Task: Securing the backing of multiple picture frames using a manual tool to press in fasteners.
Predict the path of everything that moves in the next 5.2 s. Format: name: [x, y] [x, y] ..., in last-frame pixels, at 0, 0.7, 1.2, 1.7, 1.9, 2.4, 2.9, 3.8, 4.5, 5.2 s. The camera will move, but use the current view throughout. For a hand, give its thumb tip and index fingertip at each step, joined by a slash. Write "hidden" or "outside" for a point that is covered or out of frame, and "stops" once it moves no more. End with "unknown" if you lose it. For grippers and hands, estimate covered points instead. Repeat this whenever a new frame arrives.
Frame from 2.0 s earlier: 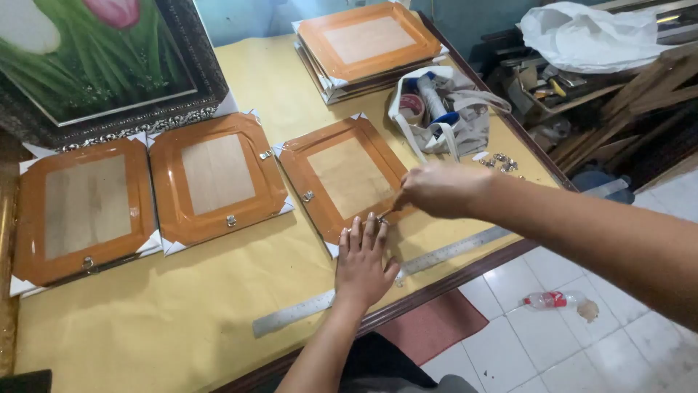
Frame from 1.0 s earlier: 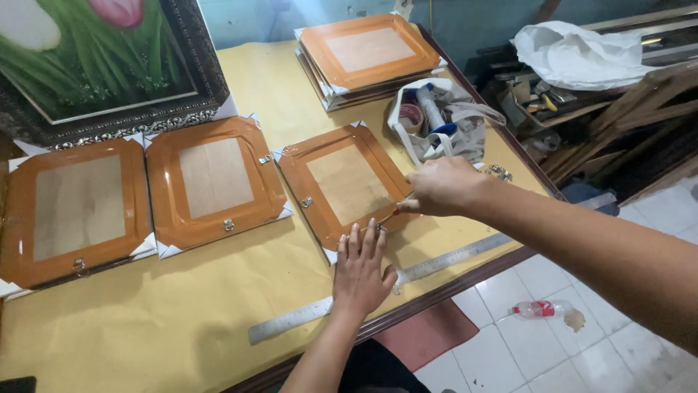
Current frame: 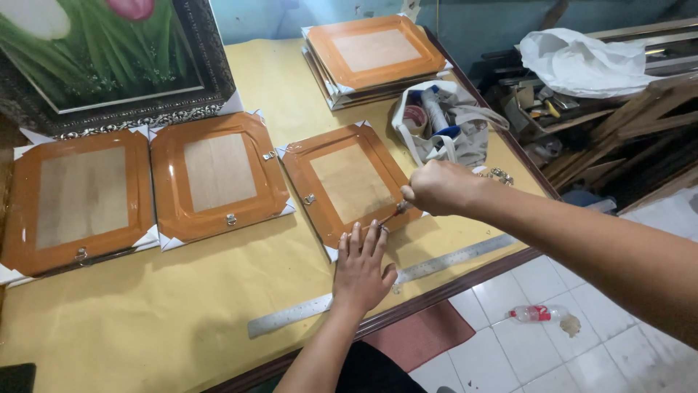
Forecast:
red-collared screwdriver: [404, 206] [403, 207] [401, 207] [405, 204] [404, 211] [405, 204] [391, 217] [402, 208] stops
right hand: [402, 189]/[428, 202] [402, 193]/[421, 206] [409, 203]/[416, 212] [419, 208]/[402, 188] [412, 207]/[400, 215] [422, 201]/[406, 192] [390, 212]/[399, 206] [426, 206]/[399, 201] [424, 199]/[404, 214] [419, 199]/[401, 213]

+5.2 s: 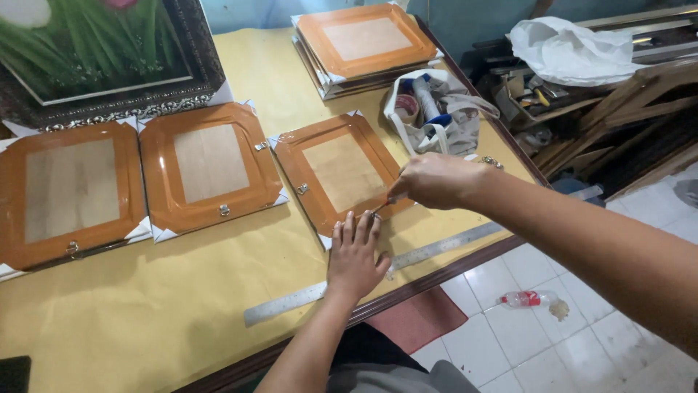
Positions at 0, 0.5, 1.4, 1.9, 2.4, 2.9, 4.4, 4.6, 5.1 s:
red-collared screwdriver: [394, 199] [407, 195] [393, 183] [388, 186] [384, 189] [389, 187] [382, 182] [381, 182] [382, 194]
left hand: [386, 256]/[378, 218] [386, 255]/[379, 216] [391, 186]/[377, 176] [393, 180]/[399, 176] [391, 187]/[377, 166] [402, 165]/[383, 184] [381, 152]/[371, 168] [379, 155]/[372, 173] [396, 184]/[401, 182]
right hand: [412, 188]/[394, 202] [423, 201]/[397, 177] [402, 175]/[399, 173] [404, 202]/[399, 179] [382, 212]/[385, 178] stops

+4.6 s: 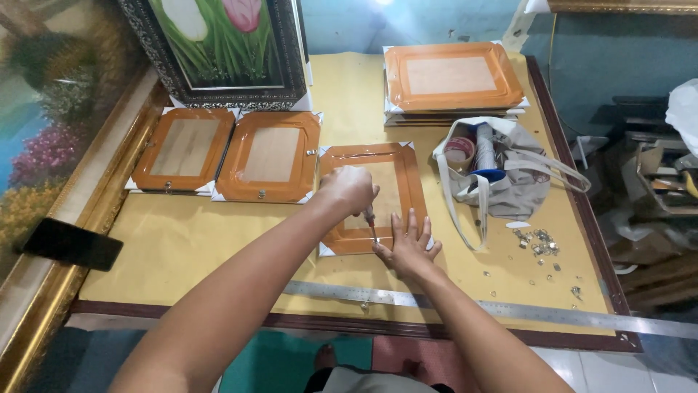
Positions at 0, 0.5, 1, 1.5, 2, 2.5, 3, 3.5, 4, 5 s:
red-collared screwdriver: [370, 216] [373, 227] [376, 238] [376, 235] [405, 217] [377, 228] [397, 224] [394, 231] [383, 229] [385, 230]
left hand: [375, 191]/[366, 205] [385, 222]/[395, 223] [379, 220]/[379, 226] [388, 215]/[388, 215] [407, 232]/[398, 205] [367, 276]/[366, 241] [373, 278]/[375, 249] [371, 277]/[379, 253] stops
right hand: [376, 246]/[395, 217] [376, 247]/[397, 217] [376, 247]/[395, 217] [375, 247]/[394, 218] [404, 241]/[413, 200] [387, 226]/[383, 227] [399, 230]/[387, 209] [395, 217]/[426, 242] [379, 209]/[400, 215] [386, 223]/[394, 231]

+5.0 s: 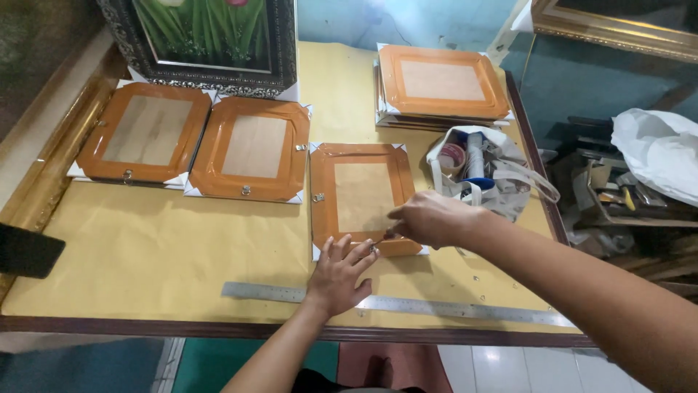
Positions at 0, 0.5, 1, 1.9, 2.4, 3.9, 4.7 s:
red-collared screwdriver: [392, 233] [397, 234] [393, 236] [388, 234] [388, 233] [459, 237] hidden
left hand: [368, 282]/[377, 254] [369, 280]/[376, 253] [368, 282]/[375, 255] [368, 283]/[376, 256] [366, 282]/[376, 254] [372, 281]/[382, 253] [500, 187]/[479, 187]
right hand: [393, 225]/[400, 233] [417, 233]/[401, 237] [405, 234]/[385, 243] [378, 213]/[405, 221] [386, 216]/[409, 232] [470, 248]/[463, 244] [531, 204]/[492, 187]

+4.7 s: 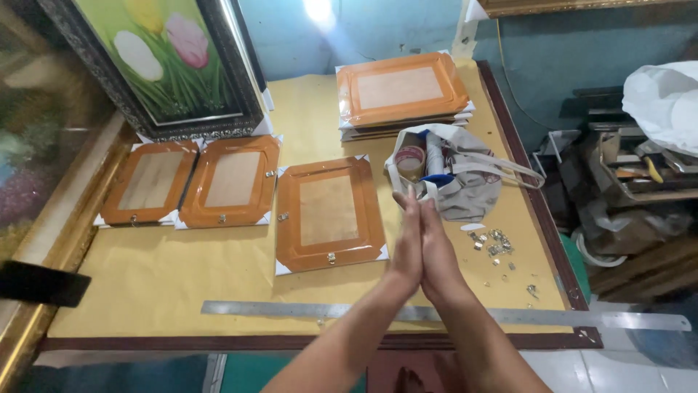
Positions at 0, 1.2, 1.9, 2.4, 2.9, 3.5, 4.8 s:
orange-taped picture frame: [328, 211] [328, 211] [328, 211] [328, 211] [328, 211] [328, 211] [317, 223]
left hand: [397, 187]/[404, 188] [439, 155]/[448, 156] [453, 199]/[450, 199] [486, 229]/[491, 183] [482, 261]/[472, 251] [380, 203]/[368, 205] [250, 257]/[264, 266]
right hand: [428, 199]/[402, 187] [477, 202]/[461, 170] [587, 176]/[586, 130] [536, 186]/[494, 172] [461, 231]/[444, 206] [456, 246]/[469, 203] [377, 247]/[370, 238]

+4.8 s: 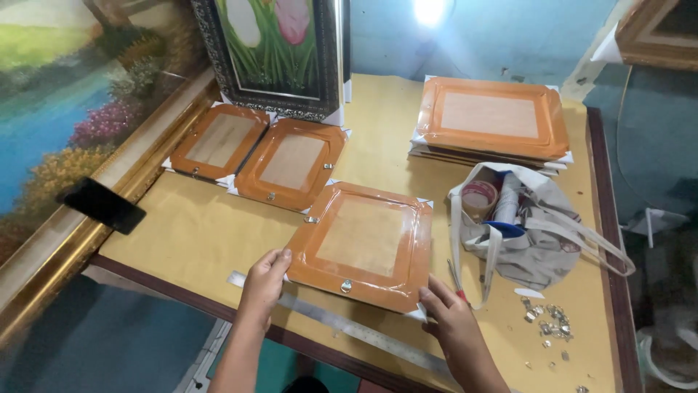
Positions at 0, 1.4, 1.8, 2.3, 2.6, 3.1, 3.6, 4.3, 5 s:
orange-taped picture frame: [363, 238] [285, 149] [281, 155] [282, 157] [284, 156] [285, 158] [287, 159] [292, 157] [293, 158]
left hand: [287, 249]/[298, 262] [239, 178]/[236, 168] [238, 184]/[230, 169] [239, 186]/[227, 163] [247, 196]/[232, 162] [248, 195]/[232, 161] [248, 195]/[232, 161] [253, 198]/[238, 162] [243, 196]/[231, 160]
right hand: [420, 287]/[413, 272] [313, 180]/[316, 173] [307, 188]/[318, 179] [310, 189]/[315, 182] [306, 188]/[316, 180] [306, 188]/[316, 181] [310, 187]/[317, 183] [314, 180]/[320, 175] [382, 227]/[379, 231]

